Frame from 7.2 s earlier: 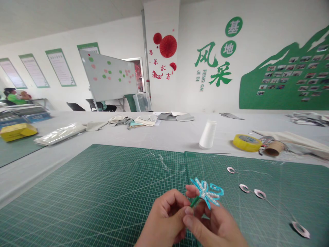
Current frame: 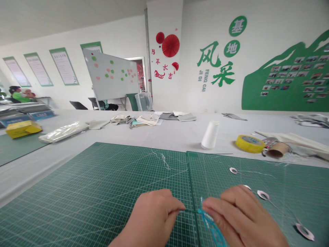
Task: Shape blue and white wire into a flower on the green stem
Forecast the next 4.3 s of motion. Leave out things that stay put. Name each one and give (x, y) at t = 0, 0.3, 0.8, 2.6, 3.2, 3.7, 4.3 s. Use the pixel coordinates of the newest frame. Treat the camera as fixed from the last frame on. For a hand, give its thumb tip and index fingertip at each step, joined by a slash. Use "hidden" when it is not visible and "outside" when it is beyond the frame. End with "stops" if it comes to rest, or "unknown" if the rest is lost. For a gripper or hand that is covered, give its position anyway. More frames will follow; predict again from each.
blue and white wire flower on green stem: (200, 212) (216, 245) (220, 245) (195, 197) (216, 242) (221, 244) (209, 210)
left hand: (176, 209)/(189, 214) (178, 230)/(200, 242) (180, 231)/(199, 241) (172, 199)/(182, 201) (176, 240)/outside (176, 242)/outside (178, 212)/(188, 216)
right hand: (209, 207)/(205, 207) (204, 204)/(206, 213) (196, 198)/(199, 209) unknown

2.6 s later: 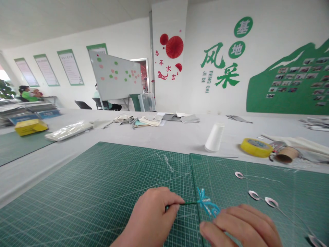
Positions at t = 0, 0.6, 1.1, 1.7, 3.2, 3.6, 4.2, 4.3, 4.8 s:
blue and white wire flower on green stem: (200, 202) outside outside (216, 216) (197, 194) (201, 216) outside outside outside
left hand: (175, 203)/(186, 205) (180, 246)/outside outside (183, 217)/(193, 222) (174, 198)/(181, 204) (175, 214)/(185, 223) (175, 243)/outside (176, 244)/outside outside

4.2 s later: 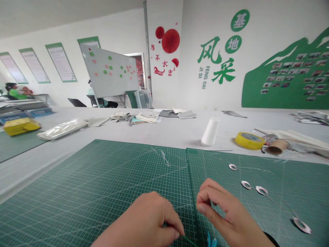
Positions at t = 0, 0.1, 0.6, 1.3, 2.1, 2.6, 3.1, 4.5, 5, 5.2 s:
blue and white wire flower on green stem: (209, 243) (211, 244) (220, 244) (196, 183) (190, 177) (187, 172) (197, 182) (194, 181) (195, 179) (193, 176)
left hand: (171, 232)/(190, 244) (171, 233)/(190, 246) (177, 238)/outside (176, 192)/(180, 195) (171, 186)/(178, 187) (170, 183)/(176, 179) (176, 194)/(184, 188) (181, 193)/(186, 189) (181, 193)/(185, 189) (178, 190)/(184, 186)
right hand: (197, 201)/(205, 216) (197, 200)/(204, 215) (194, 198)/(201, 212) (190, 205)/(194, 218) unknown

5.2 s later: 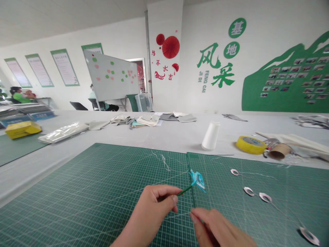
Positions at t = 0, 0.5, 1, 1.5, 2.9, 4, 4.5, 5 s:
blue and white wire flower on green stem: (194, 183) (199, 205) outside outside (197, 190) (197, 190) (195, 188) (200, 208)
left hand: (178, 197)/(184, 193) (175, 207)/(189, 206) (178, 234)/(197, 242) (183, 243)/outside (179, 204)/(187, 200) (180, 205)/(189, 202) (177, 204)/(186, 200) (178, 210)/(187, 218)

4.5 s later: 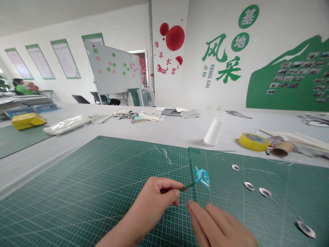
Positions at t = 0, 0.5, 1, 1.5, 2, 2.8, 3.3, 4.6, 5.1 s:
blue and white wire flower on green stem: (198, 180) (202, 199) (238, 238) (197, 176) (202, 193) (222, 216) (204, 185) (198, 204) (224, 243)
left hand: (180, 194)/(188, 191) (181, 200)/(189, 207) (195, 235)/(209, 240) (178, 186)/(184, 190) (177, 193)/(183, 200) (188, 205)/(197, 212) (180, 191)/(187, 197) (177, 195)/(185, 202) (191, 214)/(197, 226)

